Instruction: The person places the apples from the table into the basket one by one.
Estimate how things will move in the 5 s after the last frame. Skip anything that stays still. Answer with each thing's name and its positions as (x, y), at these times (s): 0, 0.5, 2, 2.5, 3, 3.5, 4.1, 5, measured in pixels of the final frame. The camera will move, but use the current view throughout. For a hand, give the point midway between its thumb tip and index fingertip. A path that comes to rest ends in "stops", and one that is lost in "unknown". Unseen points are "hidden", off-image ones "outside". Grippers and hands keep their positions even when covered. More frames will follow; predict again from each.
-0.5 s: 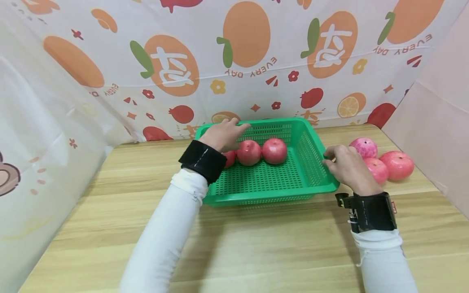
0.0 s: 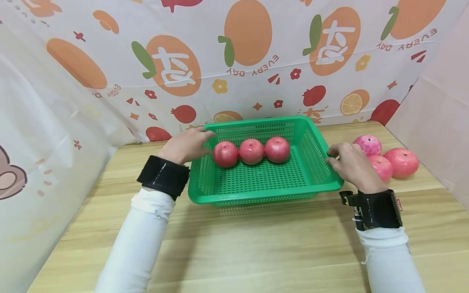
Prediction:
left hand: (200, 144) (189, 150) (188, 154) stops
right hand: (315, 158) (316, 160) (324, 147) (346, 142) (351, 143) (356, 146) (356, 150) (354, 159)

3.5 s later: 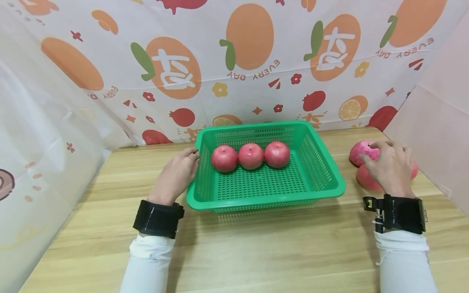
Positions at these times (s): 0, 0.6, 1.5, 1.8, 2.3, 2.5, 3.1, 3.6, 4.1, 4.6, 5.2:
red apple: (371, 177) (371, 177) (371, 177) (367, 175) (365, 177) (365, 177) (365, 170) (362, 163) (360, 155) (359, 155) (355, 152)
right hand: (356, 151) (356, 155) (354, 165) (352, 167) (346, 172) (346, 171) (348, 161) (344, 154) (344, 147) (343, 144) (339, 137)

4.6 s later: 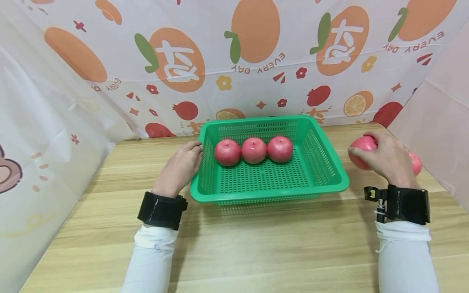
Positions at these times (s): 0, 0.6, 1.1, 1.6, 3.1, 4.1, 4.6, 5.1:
red apple: (364, 152) (361, 148) (356, 143) (352, 140) (330, 134) (310, 136) (303, 136) (294, 138)
right hand: (347, 140) (343, 134) (338, 129) (335, 125) (309, 122) (289, 124) (281, 126) (273, 130)

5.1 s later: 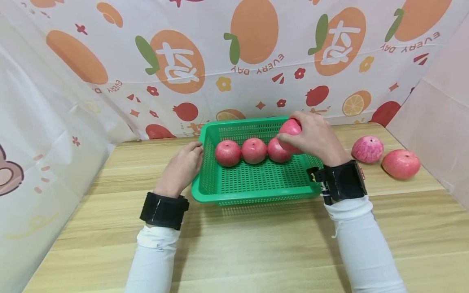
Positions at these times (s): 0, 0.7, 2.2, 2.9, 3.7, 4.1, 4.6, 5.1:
red apple: (293, 137) (281, 143) (263, 148) (253, 150) (245, 153) (244, 153) (241, 154) (238, 157)
right hand: (273, 129) (259, 139) (242, 144) (229, 147) (222, 150) (220, 151) (217, 152) (212, 155)

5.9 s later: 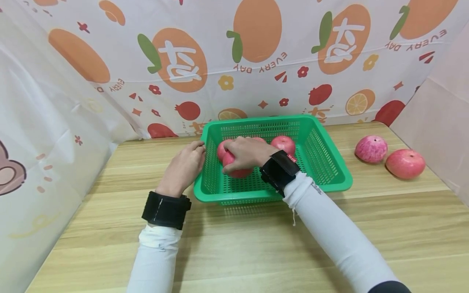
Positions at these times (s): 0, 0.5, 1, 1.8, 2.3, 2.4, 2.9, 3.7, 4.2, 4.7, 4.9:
red apple: (237, 164) (236, 167) (233, 172) (232, 175) (230, 177) stops
right hand: (212, 163) (210, 169) (208, 174) (204, 174) (209, 176) (212, 177) (214, 180) (212, 179) (211, 164) (219, 162) (222, 161)

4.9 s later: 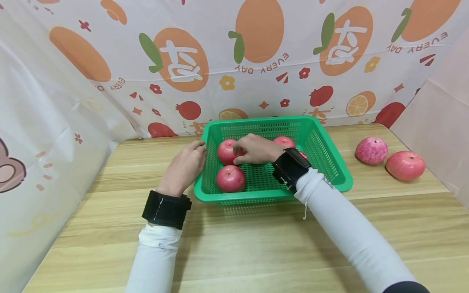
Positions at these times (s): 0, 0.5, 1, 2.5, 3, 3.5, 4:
right hand: (222, 161) (229, 158) (238, 152) (263, 144) (272, 140) (276, 141) (282, 139)

